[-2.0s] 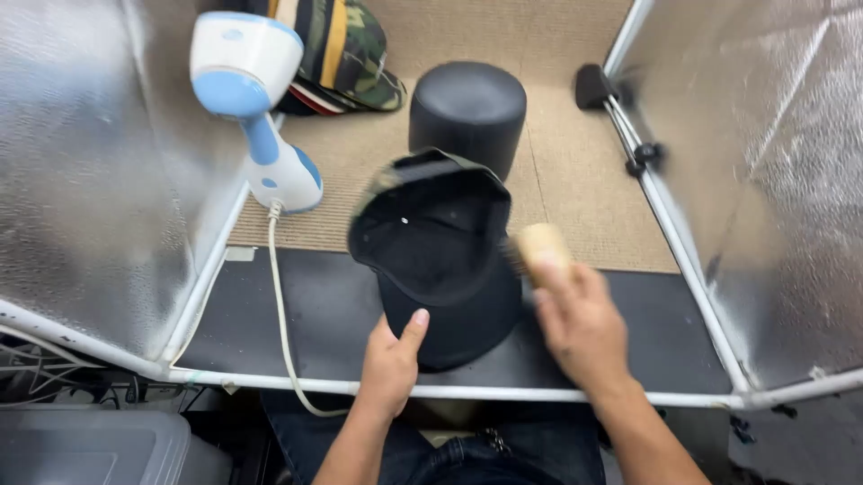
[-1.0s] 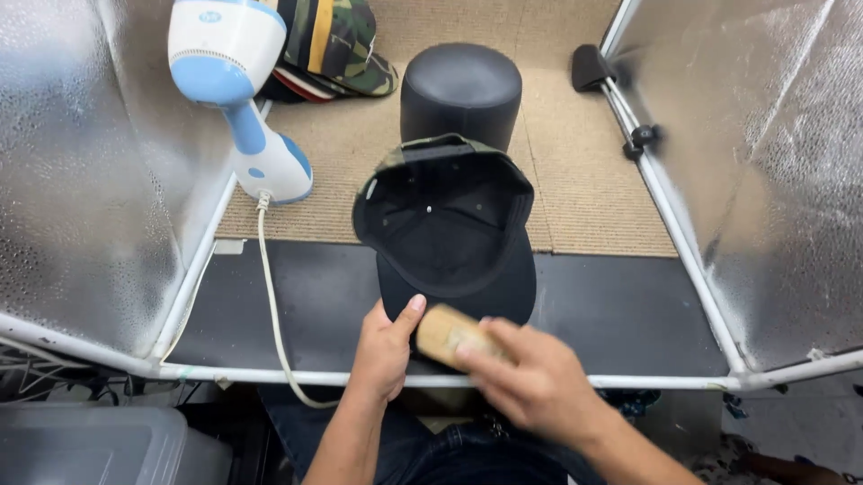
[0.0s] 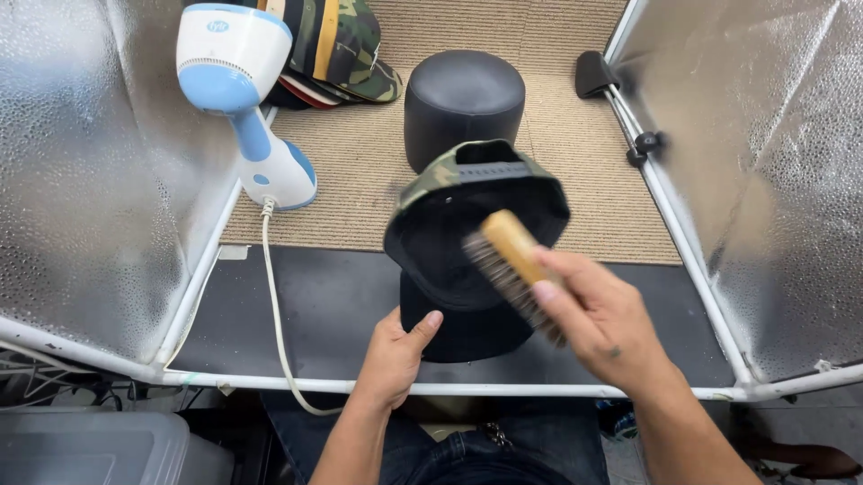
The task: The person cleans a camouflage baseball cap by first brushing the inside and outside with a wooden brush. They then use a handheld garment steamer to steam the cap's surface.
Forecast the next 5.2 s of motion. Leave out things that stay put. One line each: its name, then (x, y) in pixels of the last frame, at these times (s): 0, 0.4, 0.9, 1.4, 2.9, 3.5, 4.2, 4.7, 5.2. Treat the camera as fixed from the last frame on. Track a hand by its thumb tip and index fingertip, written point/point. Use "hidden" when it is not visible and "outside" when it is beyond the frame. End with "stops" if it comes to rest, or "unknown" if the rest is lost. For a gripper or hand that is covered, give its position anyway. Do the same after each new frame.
camouflage baseball cap with black brim: (472, 248) (462, 243) (488, 237) (472, 252) (467, 259) (478, 265) (465, 268) (481, 263) (452, 263)
wooden bristle brush: (518, 272) (485, 268) (444, 282) (490, 247) (470, 294) (464, 262) (492, 271) (454, 300) (510, 263)
left hand: (438, 312)/(443, 291) (433, 314)/(436, 292) (442, 320)/(445, 303) (434, 322)/(435, 299) (424, 317)/(428, 294) (431, 305)/(405, 287) (424, 314)/(429, 309) (415, 301)/(415, 303) (394, 286)/(359, 262)
right hand: (546, 291)/(534, 253) (491, 293)/(487, 264) (457, 287)/(443, 256) (491, 273)/(489, 250) (483, 302)/(469, 278) (480, 292)/(480, 271) (501, 294)/(484, 262) (463, 304)/(451, 275) (518, 253)/(516, 239)

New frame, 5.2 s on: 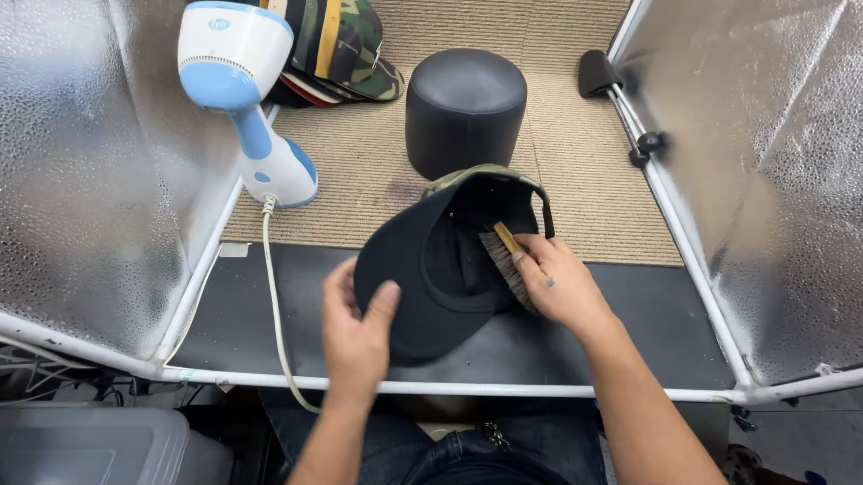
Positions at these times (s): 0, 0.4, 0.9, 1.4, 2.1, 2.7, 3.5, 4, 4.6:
camouflage baseball cap with black brim: (452, 263) (434, 264) (434, 277) (437, 280) (434, 281) (433, 282) (429, 269) (433, 260) (455, 216)
wooden bristle brush: (510, 263) (461, 281) (462, 291) (479, 285) (458, 330) (442, 304) (463, 261) (511, 248) (480, 311)
left hand: (393, 285)/(359, 261) (394, 315)/(396, 294) (389, 329)/(392, 310) (391, 328)/(398, 329) (381, 327)/(385, 314) (378, 326)/(383, 320) (384, 296)/(377, 301) (389, 274)/(377, 266) (401, 217)/(404, 199)
right hand: (518, 253)/(516, 239) (480, 287)/(470, 259) (472, 323)/(468, 292) (492, 328)/(490, 294) (476, 364)/(465, 335) (458, 346)/(447, 310) (472, 296)/(475, 285) (516, 279)/(519, 241) (493, 335)/(483, 300)

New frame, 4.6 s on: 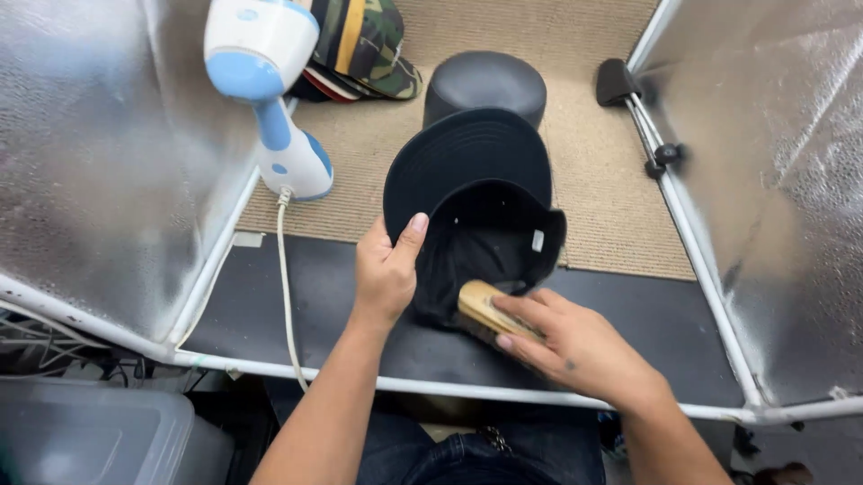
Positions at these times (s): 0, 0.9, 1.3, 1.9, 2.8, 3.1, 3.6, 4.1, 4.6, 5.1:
camouflage baseball cap with black brim: (472, 218) (496, 240) (500, 233) (507, 253) (503, 243) (500, 235) (504, 235) (501, 228) (499, 228) (512, 242)
wooden bristle brush: (491, 314) (469, 284) (464, 281) (448, 339) (446, 327) (458, 316) (451, 315) (477, 255) (465, 271) (470, 325)
left hand: (419, 216)/(422, 198) (454, 216)/(459, 217) (454, 215)/(459, 218) (498, 216)/(499, 198) (479, 201)/(485, 190) (478, 192)/(485, 177) (486, 194)/(491, 177) (479, 195)/(486, 179) (479, 195)/(484, 177) (501, 201)/(506, 181)
right hand: (504, 339)/(495, 304) (478, 306)/(481, 287) (470, 307)/(470, 282) (462, 356)/(451, 336) (462, 343)/(460, 330) (475, 335)/(466, 315) (462, 333)/(458, 315) (473, 287)/(465, 251) (461, 296)/(456, 273) (490, 351)/(479, 327)

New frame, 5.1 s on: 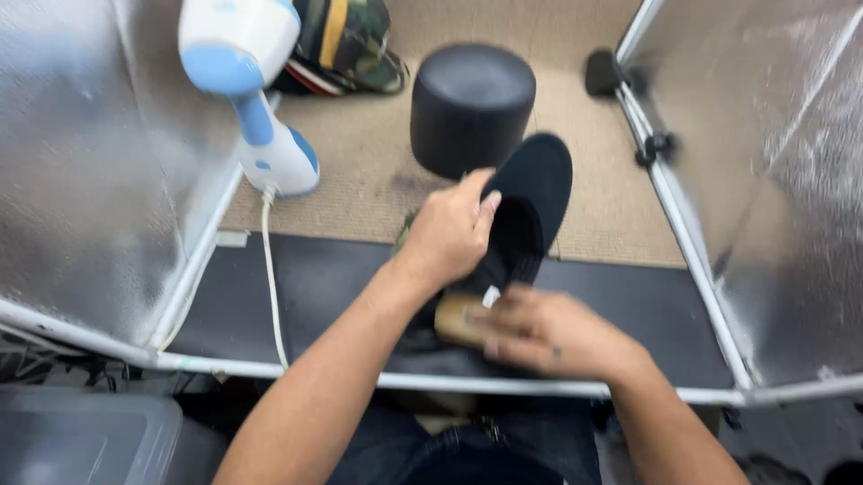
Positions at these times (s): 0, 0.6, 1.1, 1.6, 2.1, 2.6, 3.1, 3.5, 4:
camouflage baseball cap with black brim: (506, 236) (499, 232) (496, 220) (495, 223) (499, 235) (504, 233) (495, 233) (504, 231) (488, 217)
wooden bristle brush: (465, 321) (486, 283) (442, 288) (486, 244) (461, 305) (495, 264) (493, 260) (469, 279) (449, 261)
left hand: (494, 194)/(499, 174) (496, 190)/(498, 170) (486, 176)/(491, 160) (490, 178)/(495, 160) (495, 183)/(500, 168) (498, 181)/(507, 164) (490, 193)/(493, 174) (494, 197)/(500, 177) (440, 172)/(449, 161)
right hand: (486, 346)/(474, 322) (498, 329)/(488, 290) (463, 307)/(448, 284) (485, 277)/(480, 244) (480, 340)/(468, 312) (496, 299)/(484, 265) (502, 301)/(496, 278) (472, 314)/(472, 286) (467, 304)/(460, 272)

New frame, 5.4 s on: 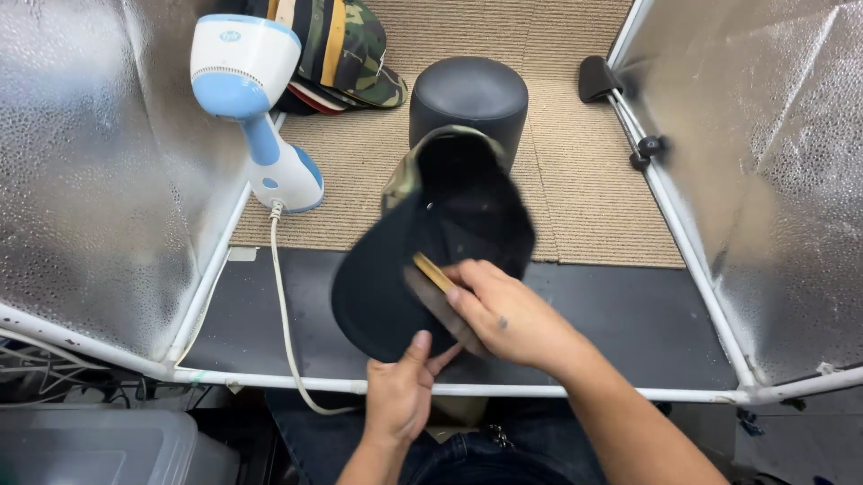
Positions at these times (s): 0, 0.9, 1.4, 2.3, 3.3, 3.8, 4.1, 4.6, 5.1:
camouflage baseball cap with black brim: (436, 245) (413, 248) (412, 237) (455, 266) (450, 264) (461, 286) (470, 241) (470, 163) (468, 140)
wooden bristle brush: (440, 294) (536, 217) (552, 237) (480, 147) (577, 242) stops
left hand: (423, 334)/(412, 301) (393, 323)/(387, 295) (381, 296)/(367, 274) (413, 309)/(422, 283) (381, 352)/(423, 315) (396, 340)/(368, 284) (401, 180)/(406, 163) (430, 65)/(434, 61) (429, 60)/(433, 56)
right hand: (452, 290)/(441, 279) (542, 244)/(550, 214) (566, 259)/(577, 216) (492, 202)/(488, 166) (574, 215)/(567, 233) (518, 198)/(508, 196) (537, 148)/(527, 149) (504, 79)/(501, 90) (502, 52)/(489, 56)

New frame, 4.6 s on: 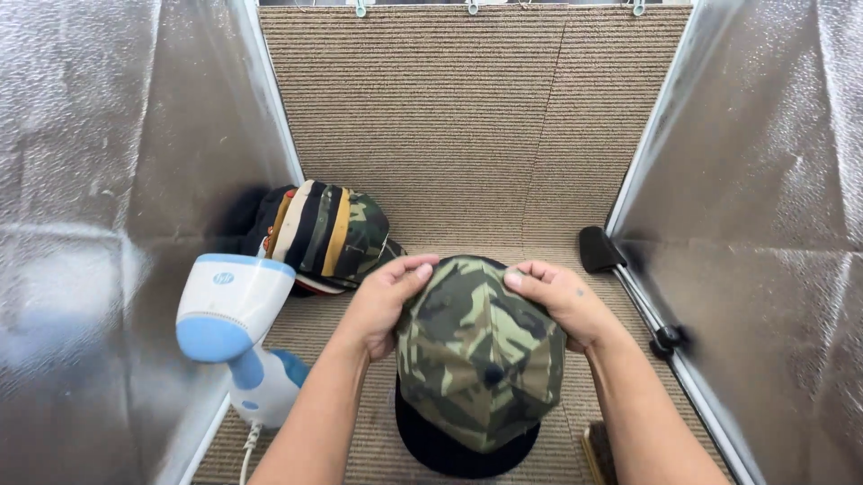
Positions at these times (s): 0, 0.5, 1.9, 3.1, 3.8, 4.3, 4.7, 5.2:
camouflage baseball cap with black brim: (476, 364) (474, 312) outside (487, 482) (485, 484) (487, 481) outside outside
left hand: (431, 267)/(436, 257) (432, 234)/(437, 229) (364, 476)/(362, 438) (443, 351)/(454, 348) (436, 368)/(445, 366) (444, 357)/(444, 361) (434, 426)/(430, 380) outside
right hand: (508, 277)/(505, 281) (503, 226)/(491, 227) (546, 378)/(532, 369) (487, 354)/(480, 354) (485, 364)/(480, 361) (494, 369)/(482, 364) (567, 432)/(543, 380) (615, 416)/(573, 363)

